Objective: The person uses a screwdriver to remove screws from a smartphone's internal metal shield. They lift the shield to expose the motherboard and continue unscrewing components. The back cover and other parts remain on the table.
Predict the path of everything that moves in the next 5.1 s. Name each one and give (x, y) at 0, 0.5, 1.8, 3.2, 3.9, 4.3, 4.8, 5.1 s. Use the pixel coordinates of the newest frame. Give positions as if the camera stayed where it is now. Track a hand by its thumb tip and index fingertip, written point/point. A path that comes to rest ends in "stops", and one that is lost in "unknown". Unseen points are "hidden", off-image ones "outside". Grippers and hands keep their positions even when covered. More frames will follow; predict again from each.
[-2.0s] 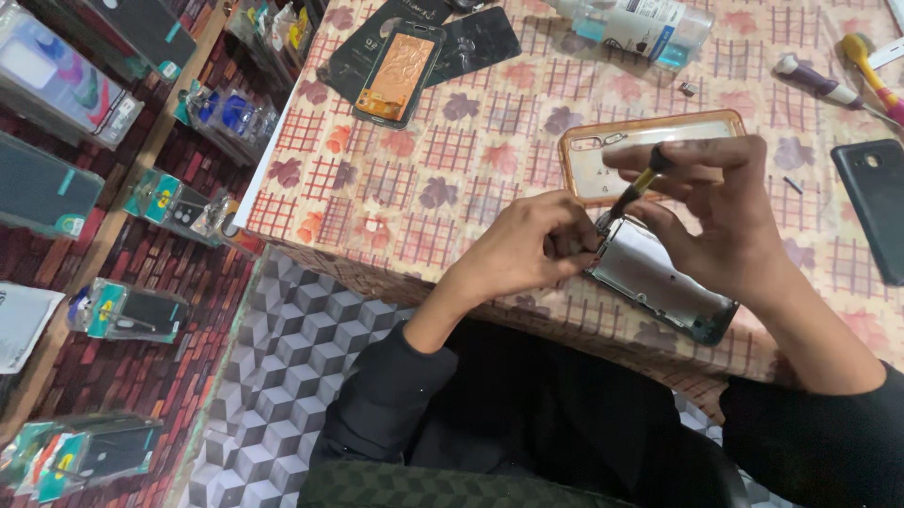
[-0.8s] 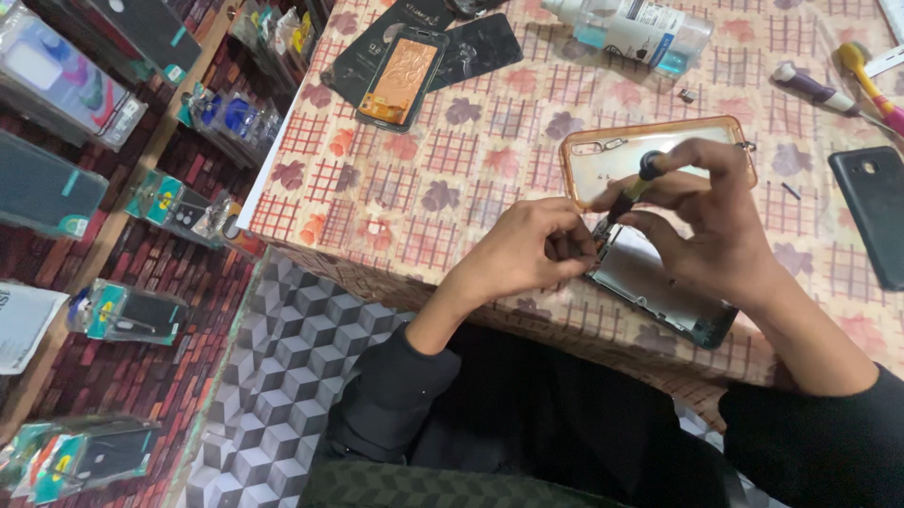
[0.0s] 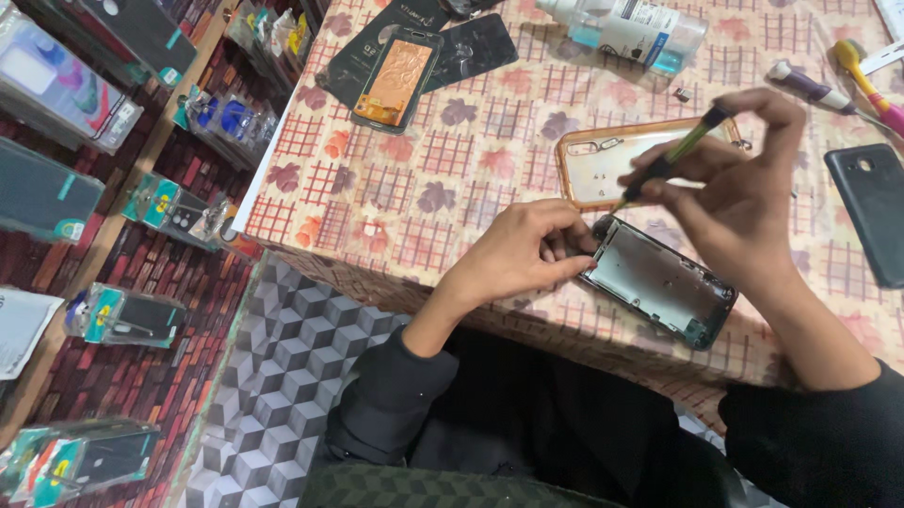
black and yellow-green screwdriver: (670, 157) (685, 140) (700, 155) (667, 177) (669, 187) (667, 191) (665, 195) (660, 224)
left hand: (587, 266)/(583, 248) (585, 292)/(588, 258) (587, 288)/(581, 258) (598, 290)/(573, 245) (595, 285)/(573, 243) (595, 287)/(573, 245) (595, 289)/(580, 243) (596, 297)/(597, 238)
right hand: (661, 183)/(722, 117) (671, 156)/(746, 111) (670, 172)/(764, 119) (648, 197)/(720, 146) (657, 205)/(727, 148) (653, 208)/(724, 150) (652, 214)/(724, 160) (637, 243)/(711, 196)

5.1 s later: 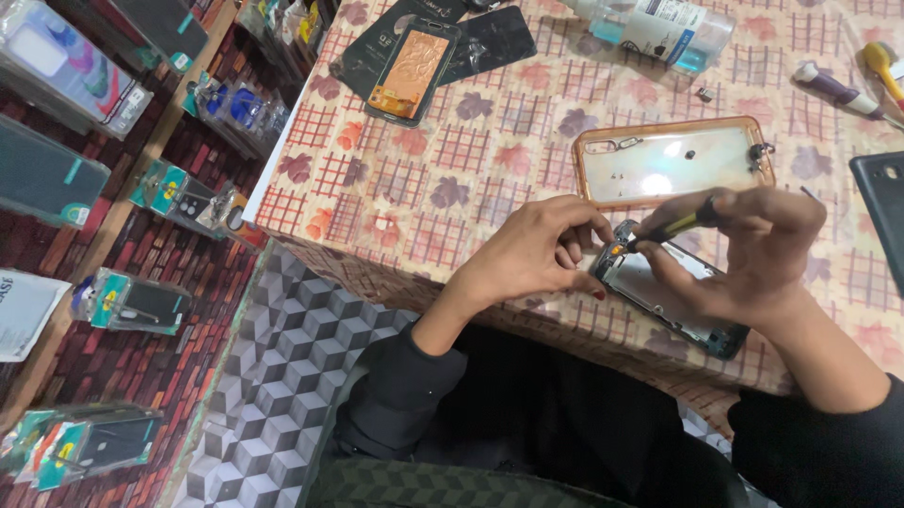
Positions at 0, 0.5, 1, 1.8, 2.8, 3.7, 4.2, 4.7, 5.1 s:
black and yellow-green screwdriver: (674, 226) (658, 229) (628, 231) (735, 152) (709, 154) (742, 192) (724, 190) (720, 190) (727, 186)
opened smartphone with metal shield: (671, 288) (668, 289) (667, 288) (673, 287) (673, 285) (590, 258) stops
left hand: (604, 298)/(607, 238) (600, 299)/(616, 245) (592, 298)/(610, 237) (600, 294)/(602, 188) (607, 264)/(619, 232) (540, 202)/(565, 188) (597, 267)/(597, 240) (597, 268)/(594, 243) (600, 269)/(597, 247)
right hand: (648, 245)/(728, 200) (640, 256)/(713, 199) (630, 259)/(642, 241) (719, 151)/(816, 125) (700, 157)/(790, 138) (731, 191)/(830, 147) (716, 192)/(800, 149) (714, 187)/(799, 148) (721, 184)/(807, 146)

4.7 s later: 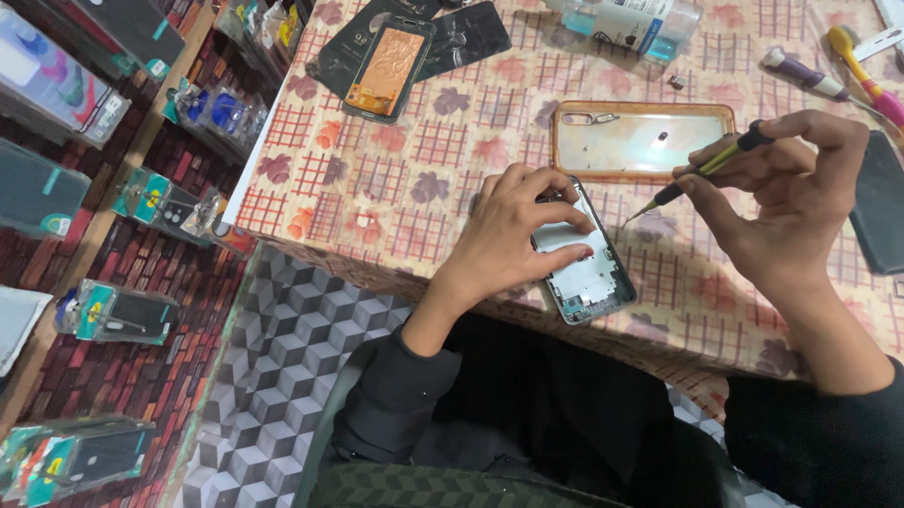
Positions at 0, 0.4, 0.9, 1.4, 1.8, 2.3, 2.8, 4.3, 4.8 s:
black and yellow-green screwdriver: (698, 176) (704, 172) (716, 173) (702, 199) (695, 193) (700, 189) (710, 187) (703, 191) (703, 191)
left hand: (583, 259)/(580, 235) (586, 260)/(582, 239) (586, 259)/(588, 249) stops
right hand: (693, 174)/(771, 132) (699, 170)/(778, 130) (710, 173)/(790, 126) (693, 205)/(776, 147) (685, 201)/(751, 146) (694, 193)/(767, 138) (701, 193)/(781, 142) (696, 194)/(770, 139) (696, 195)/(766, 142)

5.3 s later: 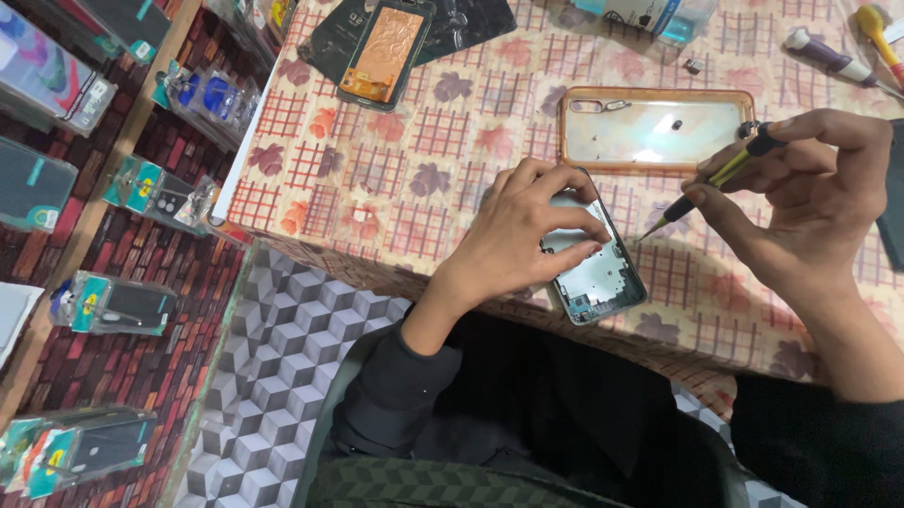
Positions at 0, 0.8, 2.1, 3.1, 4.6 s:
black and yellow-green screwdriver: (710, 182) (707, 186) (684, 210) (707, 190) (697, 186)
right hand: (702, 187)/(782, 131) (700, 189)/(785, 134) (681, 235)/(741, 181) (689, 208)/(780, 153) (683, 201)/(766, 147)

